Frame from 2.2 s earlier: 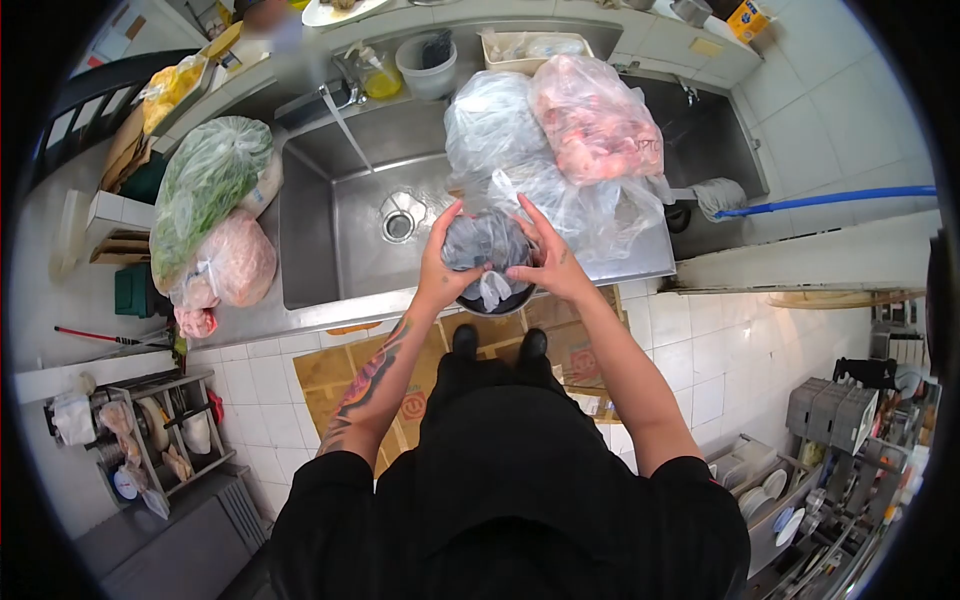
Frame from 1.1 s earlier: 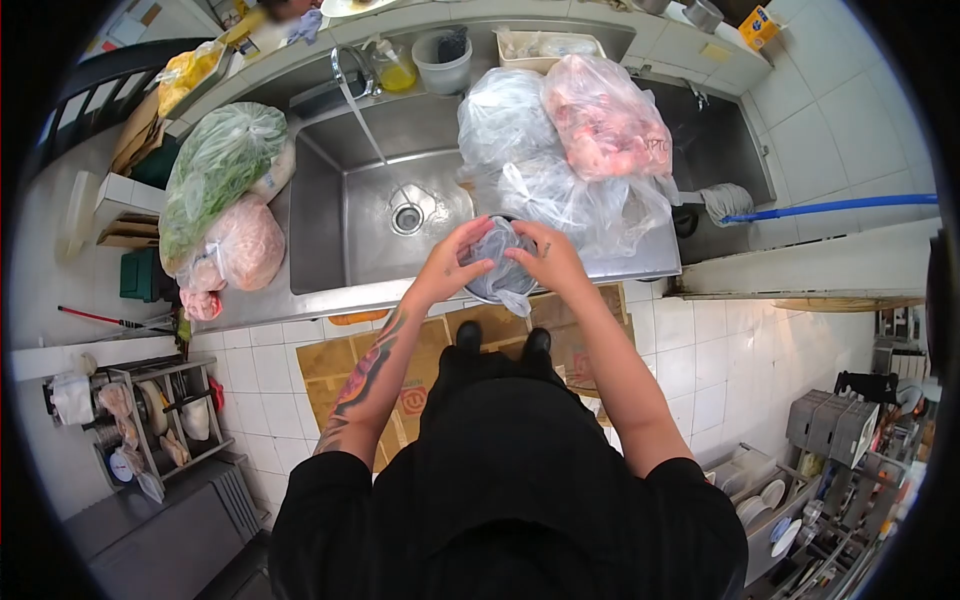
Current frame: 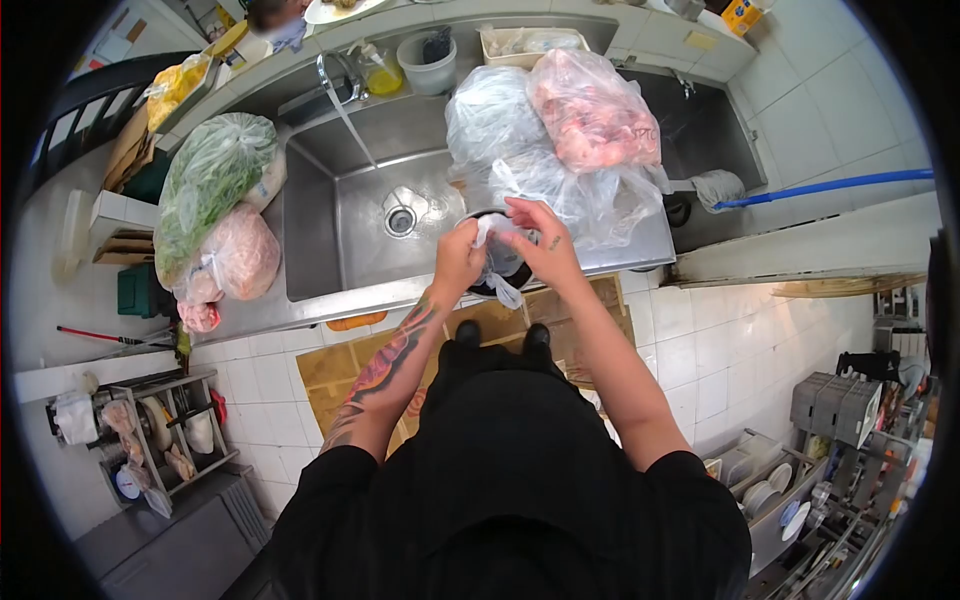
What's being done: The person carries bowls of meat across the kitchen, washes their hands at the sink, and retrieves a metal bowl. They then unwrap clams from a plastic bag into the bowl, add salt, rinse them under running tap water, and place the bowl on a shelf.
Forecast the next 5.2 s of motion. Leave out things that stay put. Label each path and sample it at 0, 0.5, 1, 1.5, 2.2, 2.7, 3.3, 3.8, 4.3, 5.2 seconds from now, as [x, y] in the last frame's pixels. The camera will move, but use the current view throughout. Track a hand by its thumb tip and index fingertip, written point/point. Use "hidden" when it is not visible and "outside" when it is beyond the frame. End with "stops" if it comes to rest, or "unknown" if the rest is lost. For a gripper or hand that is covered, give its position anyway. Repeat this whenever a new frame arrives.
small translucent plastic bag: [497, 250] [500, 245] [495, 223] [506, 217] [493, 217] [490, 225] [487, 240] [491, 247] [496, 251] [484, 220]
pile of dark clams: [501, 261] [500, 256] [494, 238] [500, 247] [484, 223] [485, 235] [494, 289] stops
left hand: [494, 238]/[489, 228] [519, 206]/[515, 215] [496, 257]/[479, 213] [512, 216]/[502, 194] [498, 257]/[480, 200] [507, 250]/[482, 193] [488, 255]/[464, 206] [478, 237]/[474, 228] [484, 231]/[487, 218] [500, 247]/[496, 227]
right hand: [502, 242]/[505, 215] [498, 276]/[499, 243] [501, 249]/[503, 229] [496, 272]/[493, 237] [505, 237]/[502, 213] [504, 248]/[508, 226] [498, 246]/[508, 230] [503, 230]/[499, 214] [512, 234]/[511, 224] [501, 238]/[502, 213]

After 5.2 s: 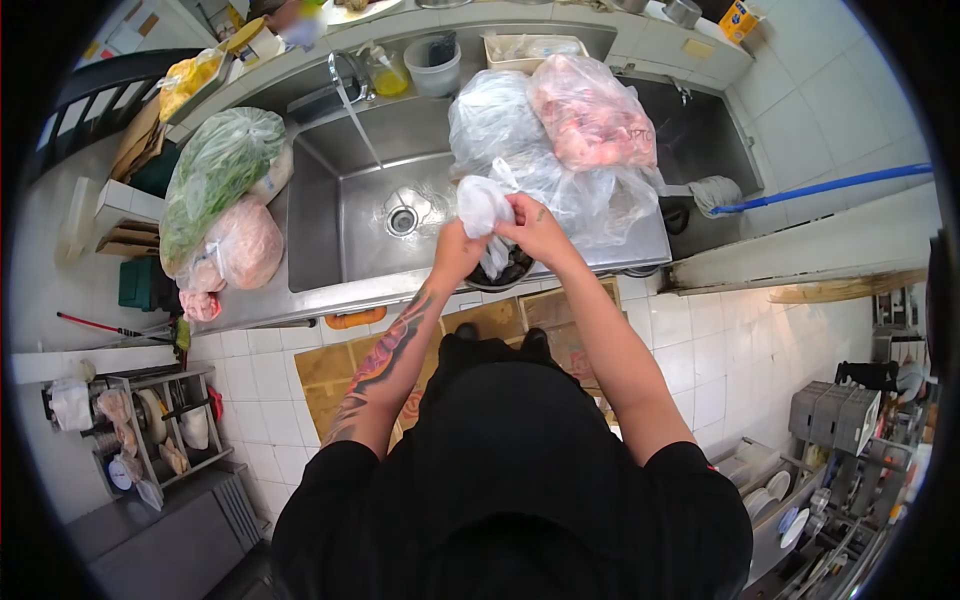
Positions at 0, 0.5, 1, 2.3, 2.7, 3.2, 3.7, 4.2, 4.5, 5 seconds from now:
small translucent plastic bag: [483, 211] [478, 213] [484, 200] [506, 213] [527, 188] [585, 214] [612, 106] [500, 45] [513, 45] [513, 45]
left hand: [498, 238]/[495, 219] [497, 236]/[495, 220] [498, 216]/[495, 210] [493, 228]/[490, 223] [469, 216]/[471, 205] [507, 263]/[512, 223] [510, 263]/[514, 230] [470, 262]/[459, 240] [401, 178]/[396, 167] [333, 113]/[348, 105]
right hand: [499, 229]/[501, 206] [517, 227]/[517, 220] [505, 236]/[508, 222] [503, 233]/[510, 219] [530, 201]/[530, 201] [583, 210]/[591, 187] [624, 93]/[621, 78] [510, 33]/[500, 23] [400, 111]/[396, 111] [338, 104]/[337, 109]

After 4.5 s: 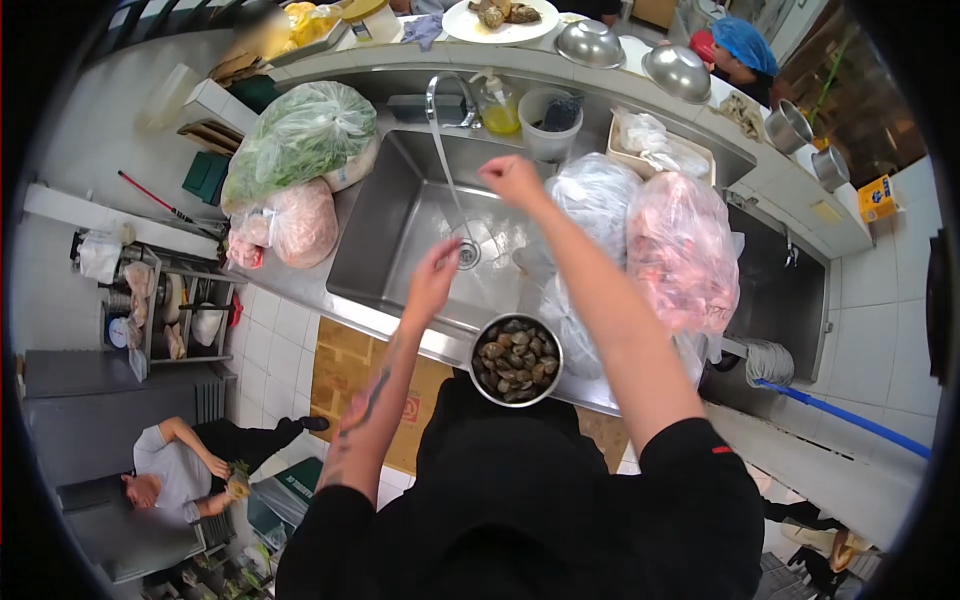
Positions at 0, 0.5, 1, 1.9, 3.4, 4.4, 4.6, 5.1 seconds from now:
chrome gooseneck faucet: [442, 93] [442, 93] [466, 103] [465, 93] hidden hidden hidden hidden
left hand: [455, 257]/[457, 240] [424, 138]/[442, 135] [432, 117]/[446, 126] [395, 261]/[400, 247] [242, 567]/[245, 572] [246, 597]/outside [245, 589]/[250, 596] outside
right hand: [488, 174]/[484, 170] [431, 132]/[428, 136] [444, 187]/[451, 177] [454, 246]/[460, 227] [180, 471]/[180, 476] [199, 533]/[202, 532] [192, 570]/[194, 572] [197, 554]/[198, 553]

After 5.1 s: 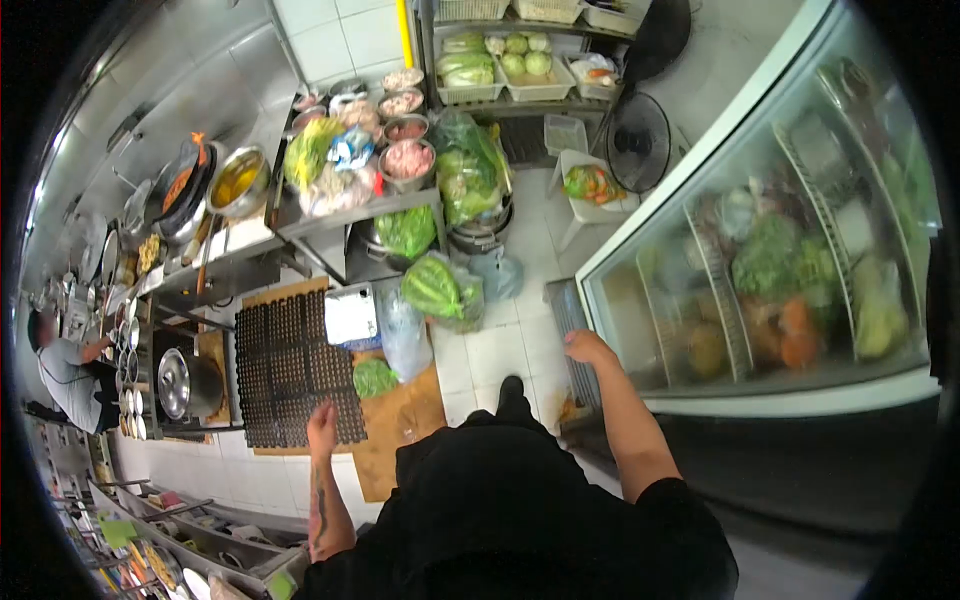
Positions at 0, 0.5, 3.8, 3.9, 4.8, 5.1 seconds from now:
handful of white salt: hidden hidden hidden hidden [508, 86] [439, 173]
left hand: [332, 409]/[332, 401] [418, 397]/[419, 404] unknown
right hand: [568, 349]/[569, 340] [587, 206]/[589, 208] unknown

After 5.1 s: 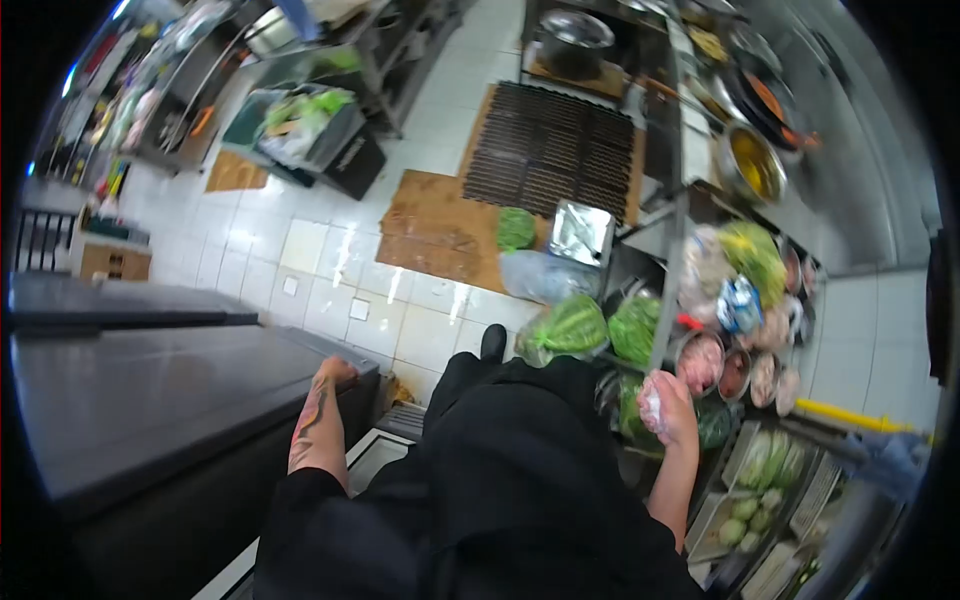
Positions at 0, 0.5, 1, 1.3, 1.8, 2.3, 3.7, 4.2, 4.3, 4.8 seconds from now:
round metal bowl: hidden hidden hidden hidden hidden hidden [200, 32] [191, 44] [187, 47] [169, 68]
pile of dark clams: hidden hidden hidden hidden hidden hidden [200, 31] [191, 44] [187, 47] [169, 68]
handful of white salt: [651, 406] [505, 226] [311, 98] [235, 101] [215, 106] [189, 85] [187, 20] [177, 28] [172, 32] [156, 59]
left hand: [353, 364]/[346, 366] [308, 256]/[309, 255] [291, 332]/[295, 339] [305, 326]/[312, 334] [127, 264]/[124, 267] [126, 271]/[127, 271] [196, 37]/[196, 40] [187, 50]/[185, 51] [184, 52]/[182, 54] [170, 71]/[168, 73]
right hand: [657, 373]/[652, 389] [491, 199]/[495, 216] [301, 95]/[308, 101] [228, 100]/[233, 102] [213, 102]/[214, 105] [189, 81]/[189, 84] [187, 18]/[187, 21] [175, 28]/[175, 30] [170, 33]/[170, 34] [155, 55]/[155, 57]

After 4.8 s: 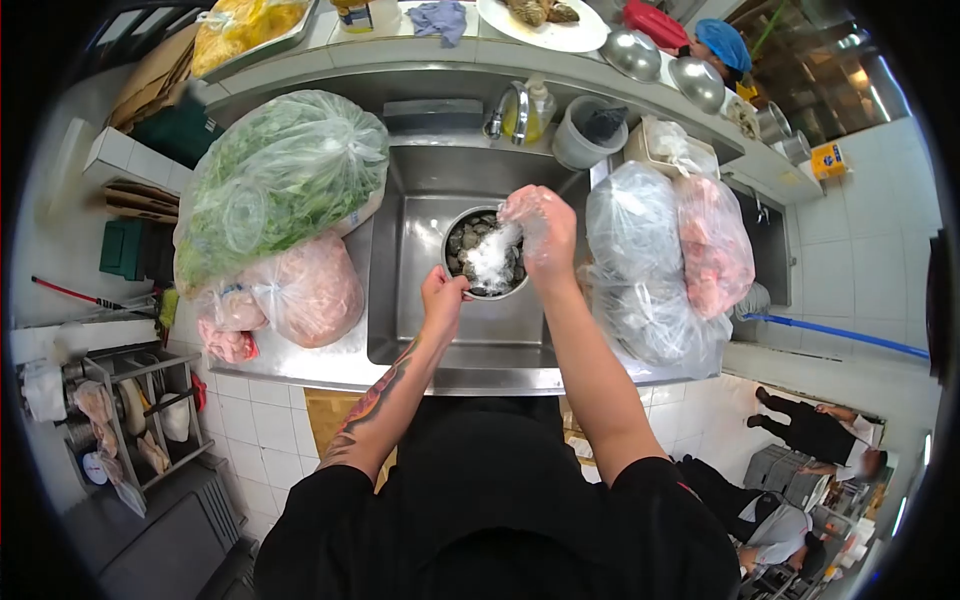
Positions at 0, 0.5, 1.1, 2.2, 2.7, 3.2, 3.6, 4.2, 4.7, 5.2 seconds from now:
round metal bowl: [486, 253] [487, 216] [486, 209] [492, 190] [493, 198] [522, 192] [514, 208] [497, 235] [504, 208] [493, 212]
pile of dark clams: [485, 253] [486, 217] [483, 211] [491, 191] [492, 200] [524, 193] [514, 209] [496, 237] [510, 207] [493, 213]
handful of white salt: [492, 255] [488, 222] [484, 218] [490, 214] hidden hidden hidden hidden hidden hidden
left hand: [465, 283]/[458, 274] [473, 239]/[463, 238] [473, 234]/[465, 229] [475, 218]/[468, 213] [475, 219]/[466, 217] [492, 191]/[484, 191] [487, 208]/[476, 210] [479, 255]/[477, 248] [480, 231]/[477, 226] [474, 237]/[471, 227]
right hand: [530, 200]/[517, 211] [499, 145]/[497, 160] [487, 166]/[484, 180] [534, 181]/[533, 172] [513, 225]/[502, 221] [517, 220]/[511, 213] [529, 233]/[527, 220] [504, 169]/[494, 178] [465, 173]/[465, 171] [523, 211]/[519, 207]

